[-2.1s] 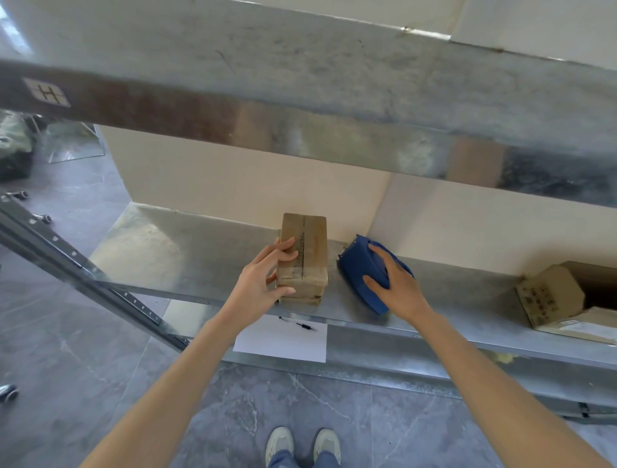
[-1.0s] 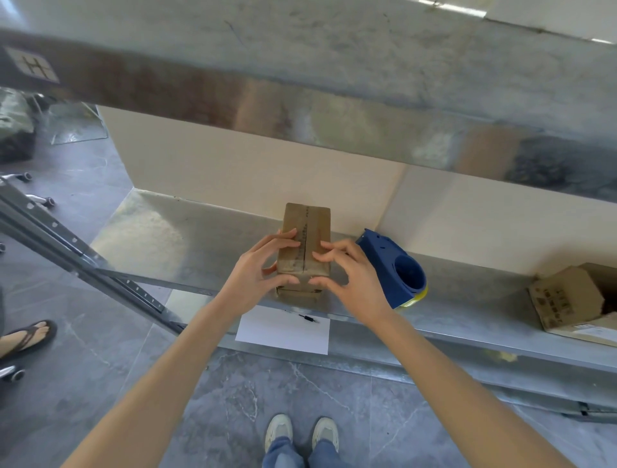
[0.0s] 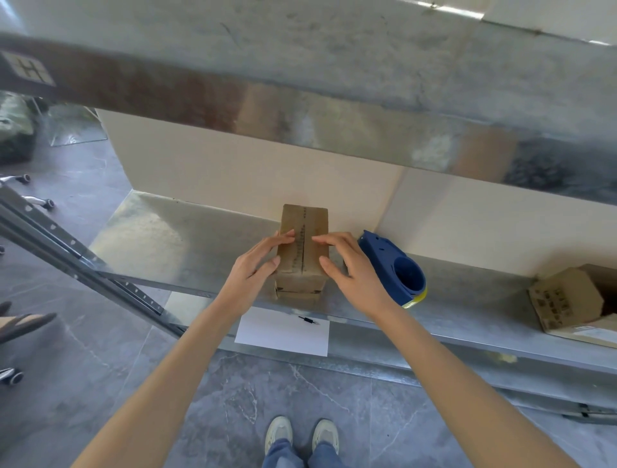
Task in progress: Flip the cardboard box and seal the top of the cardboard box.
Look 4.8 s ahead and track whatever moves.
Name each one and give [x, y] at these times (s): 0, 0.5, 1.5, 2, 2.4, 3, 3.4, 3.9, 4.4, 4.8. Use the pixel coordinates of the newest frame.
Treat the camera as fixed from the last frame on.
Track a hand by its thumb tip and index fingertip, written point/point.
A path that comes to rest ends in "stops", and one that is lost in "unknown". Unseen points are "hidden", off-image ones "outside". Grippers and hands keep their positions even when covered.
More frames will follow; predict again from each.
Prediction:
small brown cardboard box: [302, 251] [303, 251] [303, 250] [295, 252] [281, 259] [273, 249] [267, 250] [294, 253] stops
left hand: [277, 256]/[293, 240] [282, 256]/[294, 239] [295, 278]/[296, 241] [290, 286]/[286, 241] [266, 271]/[266, 227] [261, 267]/[248, 233] [257, 290]/[246, 256] [293, 283]/[287, 259] [285, 284]/[280, 259] [279, 285]/[276, 259]
right hand: [323, 258]/[313, 241] [325, 256]/[316, 240] [316, 280]/[312, 245] [302, 273]/[302, 239] [307, 267]/[288, 240] [298, 250]/[298, 227] [297, 241]/[290, 210] [361, 245]/[348, 225] [369, 279]/[376, 244] [371, 272]/[377, 234]

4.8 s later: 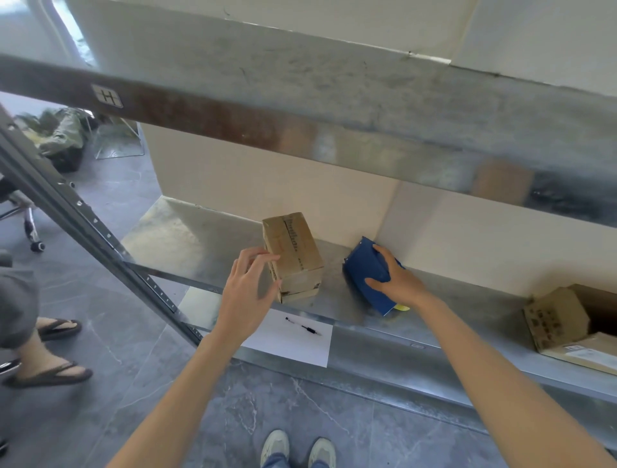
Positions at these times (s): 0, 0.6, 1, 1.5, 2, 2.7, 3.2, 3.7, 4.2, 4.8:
blue tape dispenser: [374, 276] [379, 256] [349, 270] [328, 281] [344, 288] [335, 283] [326, 276] [323, 278] [323, 270] [320, 267]
left hand: [278, 281]/[277, 258] [305, 243]/[314, 224] [288, 261]/[319, 243] [278, 264]/[289, 257] [272, 271]/[272, 252] [277, 272]/[278, 253] [278, 264]/[281, 245] [282, 265]/[280, 252] [279, 263]/[280, 254] [285, 267]/[282, 250]
right hand: [366, 279]/[374, 244] [371, 278]/[365, 230] [352, 293]/[334, 247] [333, 292]/[316, 246] [350, 298]/[332, 255] [347, 300]/[332, 258] [343, 297]/[330, 254] [343, 299]/[330, 255] [347, 293]/[330, 250] [346, 291]/[330, 250]

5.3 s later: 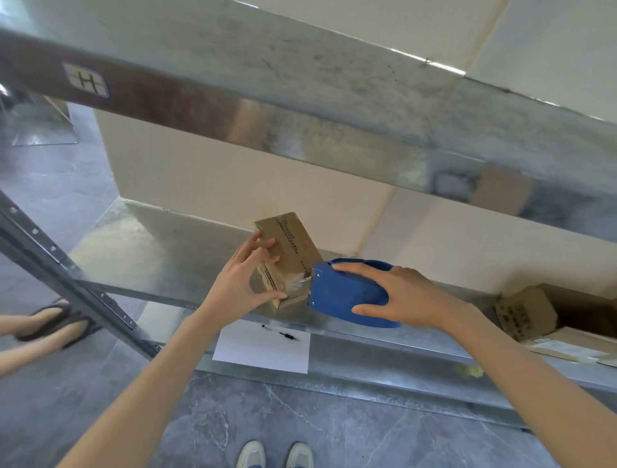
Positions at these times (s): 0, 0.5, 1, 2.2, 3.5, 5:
small brown cardboard box: [287, 260] [293, 262] [305, 261] [307, 264] stops
blue tape dispenser: [353, 292] [356, 297] [363, 300] [382, 297] [359, 281] [377, 279]
left hand: [288, 294]/[276, 261] [289, 295]/[293, 260] [290, 294]/[304, 256] [302, 294]/[305, 255] [310, 296]/[307, 252] [281, 271]/[300, 250]
right hand: [353, 305]/[334, 262] [350, 309]/[334, 262] [356, 309]/[341, 266] [368, 297]/[355, 257] [357, 279]/[364, 253] [335, 274]/[317, 259]

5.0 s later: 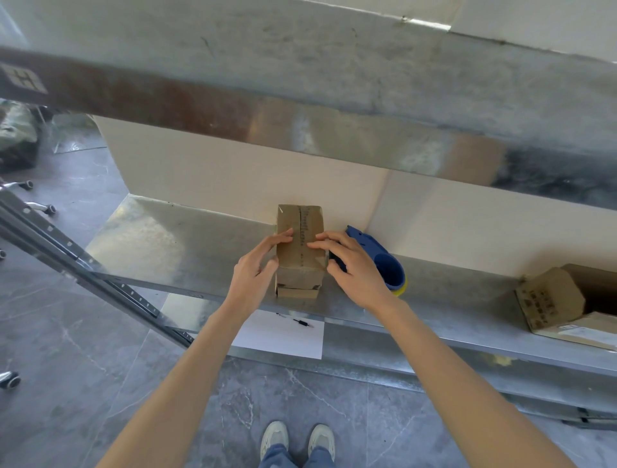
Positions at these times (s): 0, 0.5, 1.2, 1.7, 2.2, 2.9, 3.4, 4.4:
left hand: [273, 258]/[291, 237] [286, 255]/[292, 240] [295, 276]/[293, 240] [292, 268]/[292, 240] [291, 277]/[292, 239] [294, 263]/[292, 239] [287, 252]/[295, 238] [303, 275]/[294, 241]
right hand: [330, 260]/[310, 245] [316, 254]/[310, 246] [323, 265]/[310, 245] [327, 249]/[312, 243] [316, 274]/[310, 241] [311, 256]/[312, 247] [318, 253]/[311, 246] [305, 270]/[310, 240]

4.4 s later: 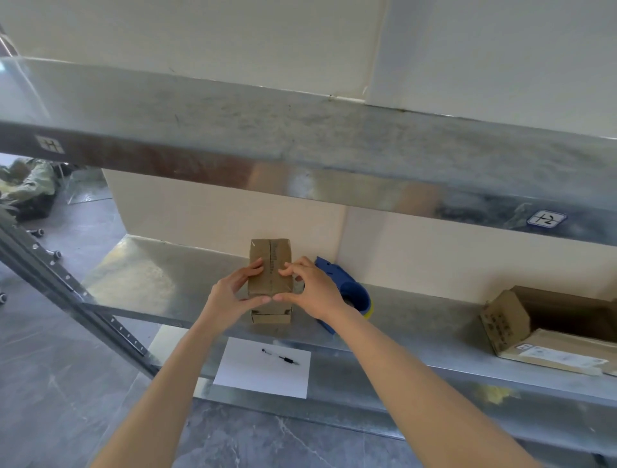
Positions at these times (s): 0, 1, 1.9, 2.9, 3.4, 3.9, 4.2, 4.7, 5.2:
small brown cardboard box: [271, 280] [268, 280] [269, 280] [250, 282] stops
left hand: [270, 299]/[264, 269] [255, 304]/[262, 266] [249, 300]/[254, 254] [238, 291]/[226, 259] [250, 296]/[242, 250] [245, 295]/[233, 247] [246, 292]/[236, 252] [244, 292]/[236, 250] [242, 294]/[241, 254]
right hand: [273, 295]/[280, 268] [281, 305]/[284, 274] [295, 300]/[286, 271] [252, 304]/[279, 257] [254, 298]/[269, 263] [253, 299]/[271, 250] [249, 288]/[268, 250] [244, 287]/[272, 243] [253, 292]/[274, 250]

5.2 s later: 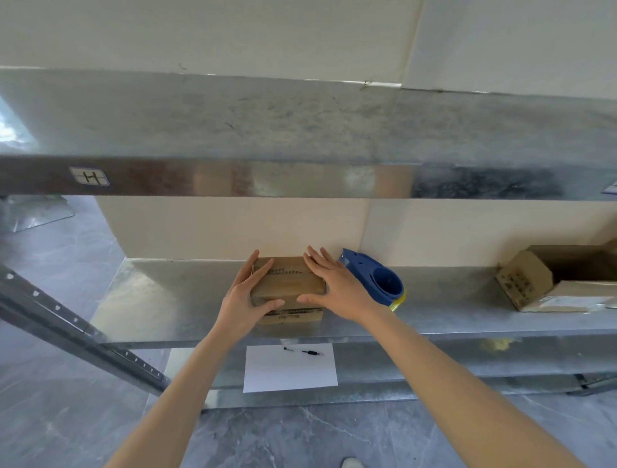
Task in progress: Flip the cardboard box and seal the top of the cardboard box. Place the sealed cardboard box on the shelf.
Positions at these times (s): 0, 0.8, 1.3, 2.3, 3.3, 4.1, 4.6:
small brown cardboard box: [287, 289] [287, 288] [285, 287] [284, 282] [282, 284] [279, 283] [260, 287]
blue tape dispenser: [372, 281] [372, 281] [372, 281] [372, 281] [372, 281] [360, 284] [337, 281]
left hand: [282, 301]/[273, 260] [288, 300]/[271, 260] [281, 301]/[255, 254] [262, 281]/[251, 268] [262, 299]/[257, 277] [264, 289]/[251, 270] [242, 295]/[230, 274]
right hand: [296, 297]/[303, 251] [298, 295]/[302, 253] [297, 297]/[302, 251] [313, 284]/[321, 279] [303, 289]/[308, 269] [368, 293]/[373, 264] [341, 291]/[340, 262]

